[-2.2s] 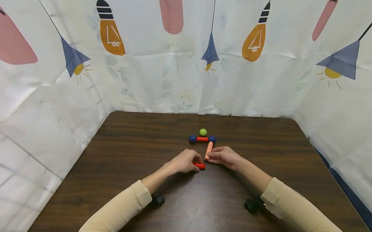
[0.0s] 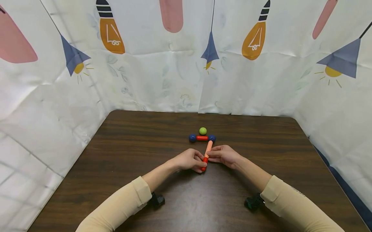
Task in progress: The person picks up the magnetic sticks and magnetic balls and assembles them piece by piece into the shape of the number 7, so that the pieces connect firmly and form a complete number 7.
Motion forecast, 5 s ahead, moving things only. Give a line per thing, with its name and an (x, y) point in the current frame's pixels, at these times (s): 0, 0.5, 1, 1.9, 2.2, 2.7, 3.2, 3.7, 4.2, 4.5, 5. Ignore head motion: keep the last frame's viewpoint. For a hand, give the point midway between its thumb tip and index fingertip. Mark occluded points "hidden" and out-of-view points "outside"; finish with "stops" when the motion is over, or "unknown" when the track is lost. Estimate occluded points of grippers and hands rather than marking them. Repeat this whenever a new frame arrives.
left hand: (201, 165) (200, 164) (195, 155) (196, 141) (194, 136) (194, 130) (192, 128) (195, 130) (198, 130) stops

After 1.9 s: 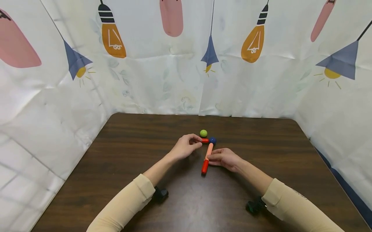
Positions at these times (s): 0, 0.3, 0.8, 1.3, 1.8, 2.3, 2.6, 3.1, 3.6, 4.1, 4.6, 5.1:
green magnetic ball: (203, 133) (203, 133) (203, 133) (203, 133) (203, 133) (203, 133) (203, 133) (203, 133) (202, 130) (201, 130) (199, 135) (200, 144)
left hand: (197, 143) (195, 138) (194, 132) (192, 130) (195, 132) (198, 132) (199, 131) (200, 131) (199, 129) (198, 130) (196, 134) (197, 144)

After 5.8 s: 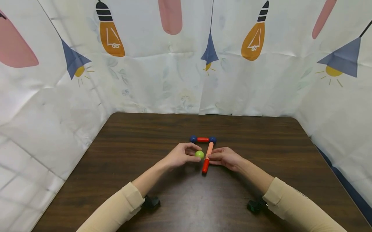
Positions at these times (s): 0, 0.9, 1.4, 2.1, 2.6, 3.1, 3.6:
green magnetic ball: (199, 155) (198, 173) (199, 175) (201, 175) stops
left hand: (195, 157) (194, 175) (194, 177) (196, 178) (196, 178) (195, 179) (196, 181)

